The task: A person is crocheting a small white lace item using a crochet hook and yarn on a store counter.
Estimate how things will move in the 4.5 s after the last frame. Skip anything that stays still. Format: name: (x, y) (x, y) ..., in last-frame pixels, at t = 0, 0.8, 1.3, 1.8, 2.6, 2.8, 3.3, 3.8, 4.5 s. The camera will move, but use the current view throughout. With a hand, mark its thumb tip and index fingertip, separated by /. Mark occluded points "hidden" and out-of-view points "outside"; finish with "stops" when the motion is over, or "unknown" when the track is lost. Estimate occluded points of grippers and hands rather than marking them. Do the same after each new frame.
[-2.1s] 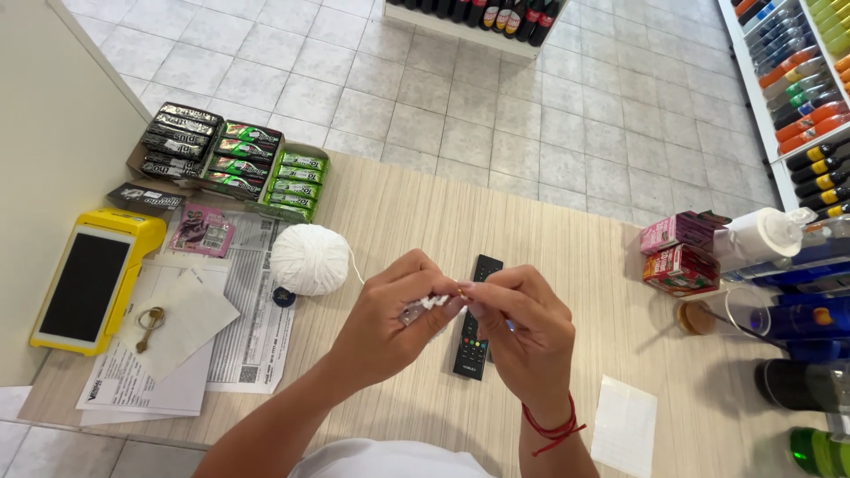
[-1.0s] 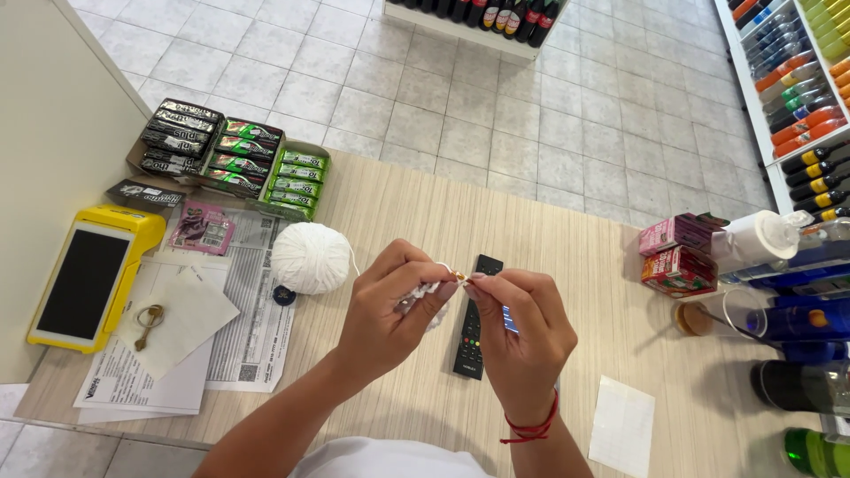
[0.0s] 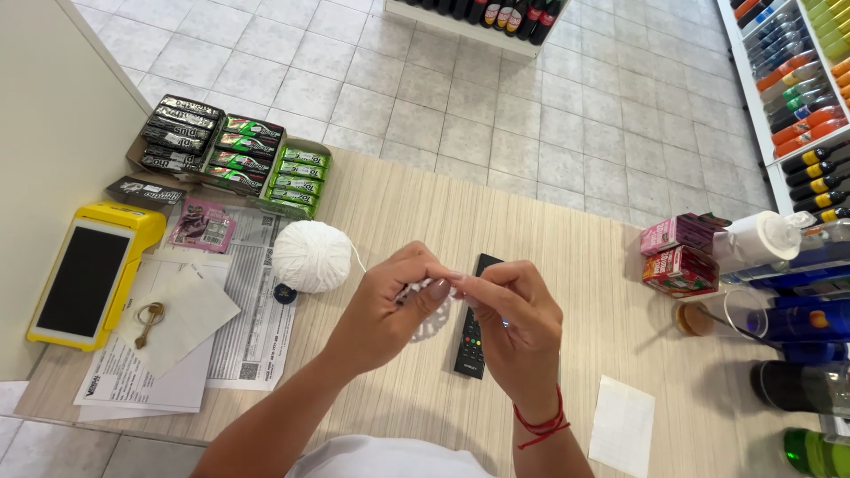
gold crochet hook: (467, 295) (475, 278) (478, 280) (513, 293) (476, 293) (479, 281) (487, 270) (497, 281) (469, 283)
small white crocheted lace piece: (428, 313) (430, 300) (432, 305) (431, 328) (436, 299) (442, 307) (446, 264) (445, 310) (432, 311)
left hand: (447, 285)/(466, 282) (456, 286)/(461, 276) (449, 283)/(457, 280) (444, 287)/(446, 300) (465, 298)/(474, 273) (447, 298)/(472, 272) (444, 278)/(469, 258) (448, 283)/(470, 273) (453, 283)/(455, 300)
right hand: (472, 288)/(458, 278) (473, 284)/(472, 277) (480, 280)/(479, 276) (482, 284)/(474, 286) (479, 287)/(471, 282) (490, 279)/(484, 276) (491, 272)/(489, 267) (483, 272)/(477, 263) (463, 285)/(460, 270)

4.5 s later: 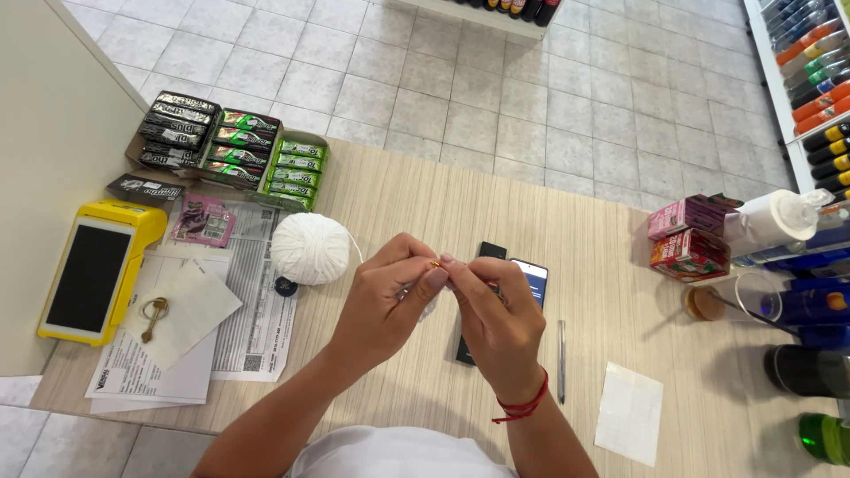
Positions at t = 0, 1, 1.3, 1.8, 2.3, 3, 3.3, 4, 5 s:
gold crochet hook: (458, 271) (465, 275) (463, 271) (458, 263) (457, 271) (503, 280) (500, 278) (473, 265) (516, 281)
small white crocheted lace piece: (421, 300) (422, 280) (439, 272) (440, 265) (421, 279) (429, 270) (424, 286) (455, 260) (423, 278)
left hand: (441, 271)/(445, 289) (436, 271)/(441, 275) (440, 268)/(440, 261) (441, 255)/(441, 250) (444, 275)/(442, 261) (427, 263)/(433, 268) (430, 268)/(435, 280) (453, 265)/(444, 260) (445, 281)/(445, 267)
right hand: (452, 273)/(448, 258) (467, 275)/(462, 270) (468, 267)/(460, 262) (466, 263)/(462, 257) (459, 275)/(459, 268) (484, 267)/(453, 269) (469, 271)/(448, 278) (476, 264)/(473, 261) (487, 268)/(466, 270)

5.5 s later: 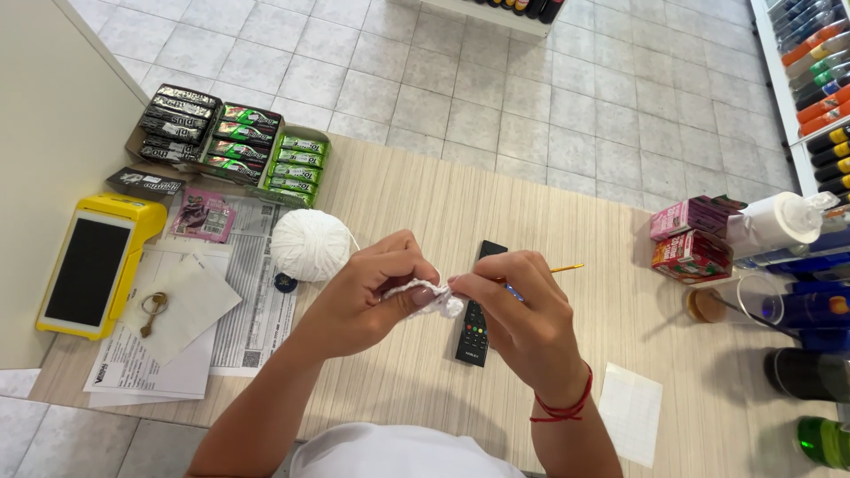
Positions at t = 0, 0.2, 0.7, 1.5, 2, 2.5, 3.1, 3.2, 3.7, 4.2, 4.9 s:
gold crochet hook: (507, 280) (512, 278) (507, 275) (465, 278) (464, 286) (470, 286) (474, 291) (477, 290) (483, 285) (494, 278) (466, 266)
small white crocheted lace piece: (429, 297) (428, 293) (426, 302) (431, 293) (429, 302) (419, 292) (431, 264) (436, 262) (437, 265) (452, 259) (423, 292)
left hand: (434, 291)/(442, 292) (434, 289)/(437, 290) (434, 290)/(436, 298) (456, 293)/(451, 277) (449, 301)/(455, 294) (447, 291)/(451, 287) (434, 276)/(448, 284) (436, 273)/(448, 280) (432, 259)/(440, 252) (439, 270)/(456, 260) (453, 287)/(448, 261)
right hand: (475, 278)/(457, 284) (481, 274)/(459, 281) (470, 273)/(453, 290) (468, 266)/(457, 271) (464, 276)/(457, 280) (461, 277)/(458, 280) (454, 293)/(455, 286) (454, 290)/(454, 282) (456, 277)/(457, 273) (463, 265)/(464, 263) (463, 262)/(459, 264)

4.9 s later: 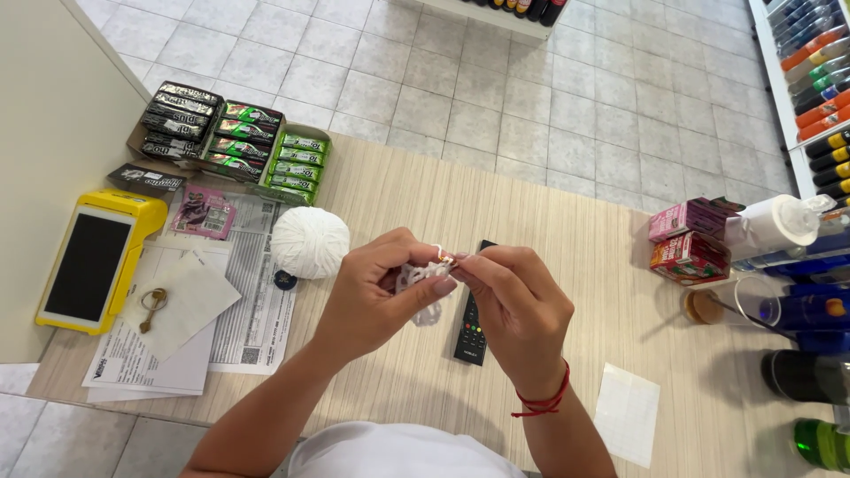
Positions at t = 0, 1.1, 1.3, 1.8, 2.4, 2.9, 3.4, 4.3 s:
gold crochet hook: (465, 263) (510, 284) (513, 285) (500, 285) (472, 275) (489, 274) (488, 277) (515, 285)
small white crocheted lace piece: (422, 288) (429, 297) (423, 307) (425, 315) (434, 297) (442, 281) (438, 284) (429, 305)
left hand: (452, 284)/(447, 258) (429, 257)/(438, 279) (431, 258)/(436, 288) (435, 266)/(433, 296) (446, 261)/(446, 263) (449, 265)/(457, 248) (442, 259)/(442, 264) (431, 269)/(435, 286)
right hand: (462, 258)/(458, 260) (470, 266)/(459, 272) (468, 272)/(456, 276) (469, 275)/(460, 282) (465, 270)/(456, 266) (463, 265)/(464, 257) (453, 276)/(467, 267) (466, 267)/(463, 278)

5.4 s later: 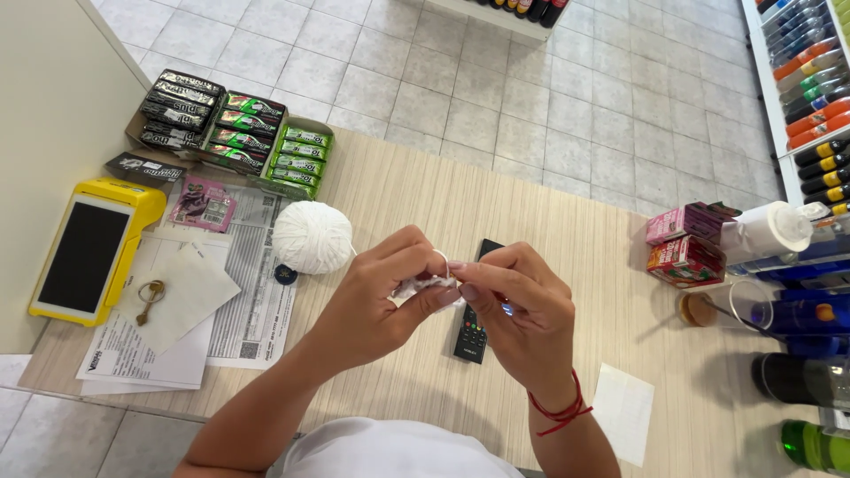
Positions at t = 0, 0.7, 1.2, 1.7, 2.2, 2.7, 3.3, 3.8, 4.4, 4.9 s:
gold crochet hook: (467, 275) (494, 273) (495, 273) (479, 267) (522, 285) (480, 278) (492, 274) (525, 277) (500, 277) (483, 273)
small white crocheted lace piece: (425, 285) (438, 245) (436, 282) (432, 285) (427, 312) (447, 281) (440, 296) (429, 302) (423, 317) (431, 312)
left hand: (456, 288)/(447, 287) (459, 256)/(455, 248) (452, 261)/(457, 262) (453, 261)/(451, 270) (443, 268)/(443, 295) (461, 271)/(464, 271) (457, 265)/(464, 273) (447, 260)/(463, 272) (448, 269)/(457, 291) (457, 257)/(464, 250)
right hand: (468, 277)/(455, 271) (469, 262)/(468, 259) (461, 273)/(473, 263) (469, 259)/(476, 263) (477, 265)/(476, 276) (477, 276)/(471, 272) (479, 264)/(482, 259) (482, 257)/(478, 260) (482, 260)/(478, 262) (478, 263)/(473, 261)

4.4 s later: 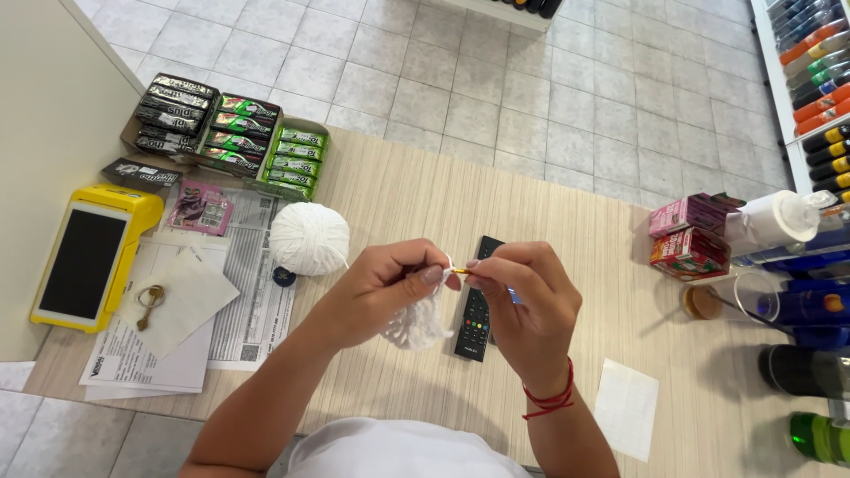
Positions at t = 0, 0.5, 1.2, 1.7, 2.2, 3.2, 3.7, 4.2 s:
gold crochet hook: (494, 278) (477, 274) (490, 265) (531, 281) (498, 285) (498, 263) (535, 279) (524, 282)
small white crocheted lace piece: (417, 320) (425, 315) (435, 307) (427, 315) (411, 331) (444, 312) (432, 322) (414, 334)
left hand: (441, 271)/(451, 292) (450, 259)/(458, 251) (463, 258)/(470, 269) (452, 265)/(462, 286) (443, 272)/(440, 299) (460, 264)/(477, 265) (449, 265)/(471, 275) (443, 267)/(457, 292)
right hand: (476, 260)/(472, 263) (473, 264)/(467, 262) (482, 255)/(483, 250) (486, 257)/(483, 260) (482, 277)/(476, 282) (496, 254)/(496, 251) (493, 254)/(489, 258) (485, 271)/(479, 278)

